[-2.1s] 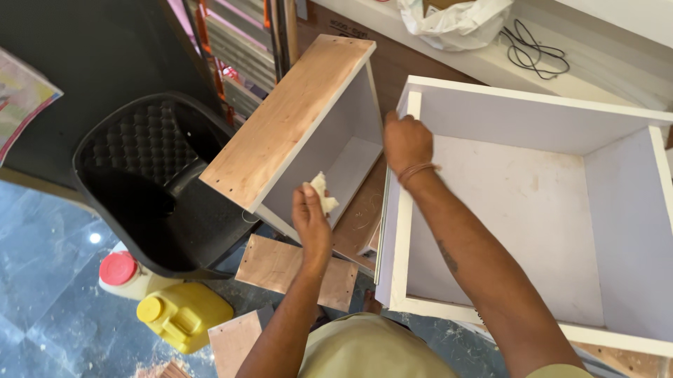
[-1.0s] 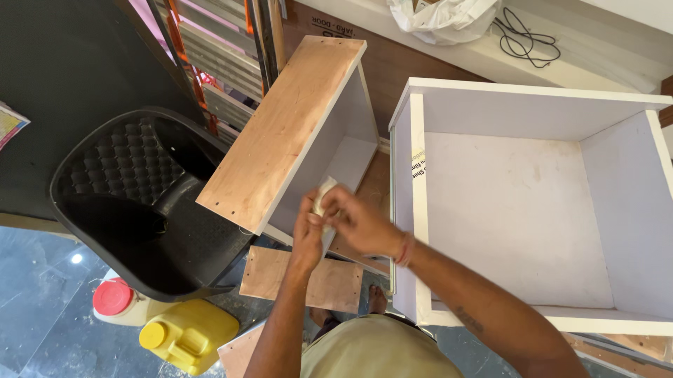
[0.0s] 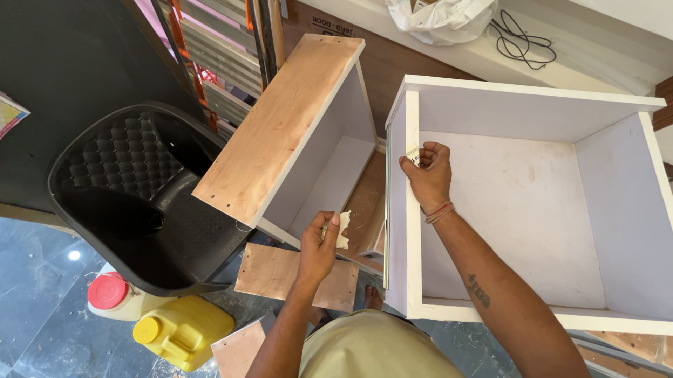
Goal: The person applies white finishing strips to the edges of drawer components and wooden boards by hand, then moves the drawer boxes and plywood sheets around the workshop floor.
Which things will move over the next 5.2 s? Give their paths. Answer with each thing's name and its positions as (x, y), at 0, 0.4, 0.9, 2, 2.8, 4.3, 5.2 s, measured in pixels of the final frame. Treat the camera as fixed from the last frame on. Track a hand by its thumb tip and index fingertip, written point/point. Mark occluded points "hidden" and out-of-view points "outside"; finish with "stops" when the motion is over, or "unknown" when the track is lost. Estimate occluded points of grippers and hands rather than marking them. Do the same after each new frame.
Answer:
crumpled wad of tape and film: (341, 230) (341, 232) (338, 235) (325, 229) (394, 259) (161, 181) (229, 216)
left hand: (337, 216)/(344, 221) (337, 218)/(345, 223) (332, 221)/(341, 228) (316, 220)/(325, 220) (420, 277)/(398, 248) (151, 176)/(126, 150) (218, 202)/(211, 196)
right hand: (402, 159)/(425, 146) (400, 157)/(425, 146) (426, 153)/(420, 155) (410, 155)/(410, 156) (389, 180)/(386, 179) (345, 225)/(368, 174) (304, 159)/(304, 160)

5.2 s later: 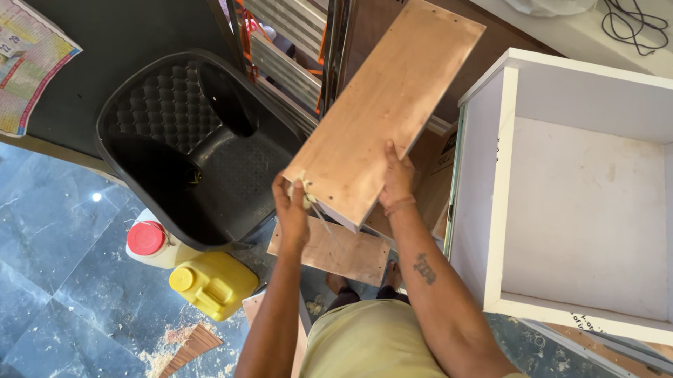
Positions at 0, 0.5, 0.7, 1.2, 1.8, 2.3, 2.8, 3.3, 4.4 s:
narrow drawer box with long plywood face: (384, 116) (388, 123) (385, 119) (384, 114) (374, 111) (370, 121) stops
crumpled wad of tape and film: (305, 197) (309, 198) (297, 187) (301, 195) (297, 194) (286, 197) (396, 247) (418, 268) (434, 284)
left hand: (297, 183)/(285, 174) (304, 191)/(292, 178) (295, 179)/(284, 164) (302, 188)/(287, 173) (293, 188)/(280, 170) (283, 188)/(285, 173) (397, 235)/(402, 232) (414, 256)/(419, 252) (426, 273)/(430, 265)
right hand: (390, 143)/(385, 144) (391, 157)/(389, 151) (386, 160)/(386, 153) (385, 155)/(385, 148) (370, 184)/(405, 165) (408, 334)/(393, 317) (521, 116)/(512, 107) (530, 91)/(527, 88) (483, 120)/(482, 115)

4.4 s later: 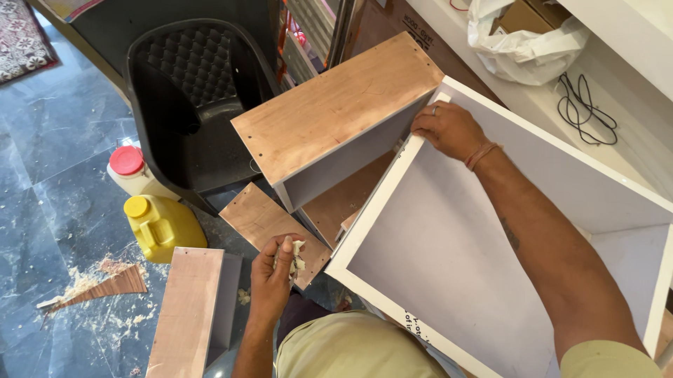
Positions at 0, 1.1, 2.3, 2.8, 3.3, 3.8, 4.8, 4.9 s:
crumpled wad of tape and film: (294, 258) (322, 220) (224, 250) (240, 253) (297, 304) (269, 296) (278, 293) (280, 294)
left hand: (289, 242)/(302, 242) (302, 223)/(327, 201) (227, 233)/(236, 231) (245, 240)/(254, 239) (312, 306)/(317, 298) (280, 289)/(287, 288) (288, 287)/(295, 286) (289, 286)/(297, 286)
right hand: (414, 136)/(415, 131) (370, 234)/(361, 225) (365, 242)/(350, 227) (343, 276)/(349, 273) (306, 336)/(304, 326) (367, 268)/(369, 263) (389, 289)/(387, 288) (405, 313)/(402, 307)

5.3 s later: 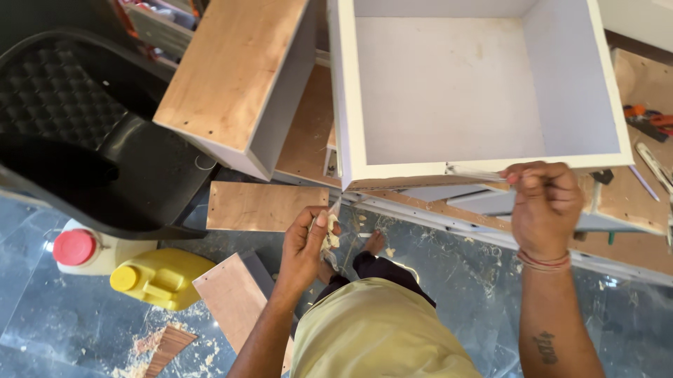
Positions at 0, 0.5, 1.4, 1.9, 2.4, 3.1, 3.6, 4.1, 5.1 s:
large white drawer box: (468, 76) (468, 76) (468, 76) (471, 80) (494, 78) (499, 76) (526, 90) stops
crumpled wad of tape and film: (328, 233) (453, 226) (530, 237) (542, 224) (547, 206) (544, 152) (546, 142) outside outside
left hand: (325, 216)/(336, 216) (459, 219)/(462, 174) (538, 220)/(531, 228) (541, 201)/(536, 210) (549, 184)/(539, 194) (556, 136)/(543, 141) (555, 126)/(545, 119) outside outside
right hand: (532, 180)/(532, 181) outside (652, 183)/(655, 165) (617, 157)/(616, 156) (636, 179)/(624, 165) (630, 182)/(620, 168) (652, 183)/(639, 180) (662, 251)/outside outside

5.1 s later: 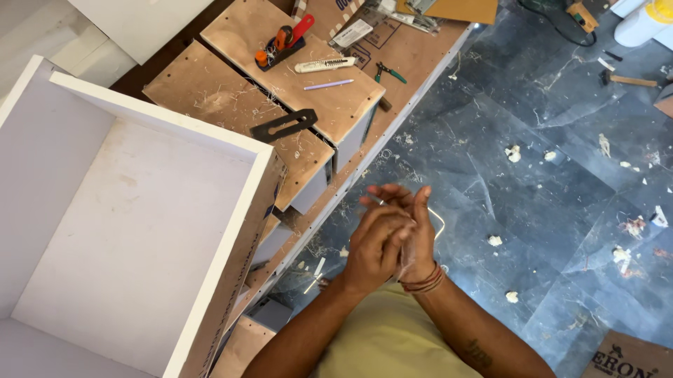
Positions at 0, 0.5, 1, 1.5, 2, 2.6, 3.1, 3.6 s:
large white drawer box: (116, 231) (116, 231) (116, 231) (116, 231) (104, 267) (127, 242) (138, 242) (159, 271)
crumpled wad of tape and film: (404, 239) (408, 168) (419, 159) (412, 163) (472, 159) hidden hidden hidden
wooden-handled hammer: (384, 104) (384, 104) (384, 104) (384, 104) (384, 104) (384, 104) (351, 49) (351, 42)
left hand: (413, 235)/(413, 220) (384, 161)/(402, 148) (406, 150)/(406, 139) (402, 161)/(401, 144) (280, 174)/(268, 160) (255, 195)/(256, 191) (252, 259)/(251, 256) (287, 284)/(286, 283)
right hand: (431, 188)/(388, 186) (406, 160)/(396, 140) (412, 160)/(394, 118) (415, 145)/(408, 149) (498, 148)/(492, 132) (409, 115)/(408, 111) (359, 115)/(359, 102) (353, 105)/(355, 96)

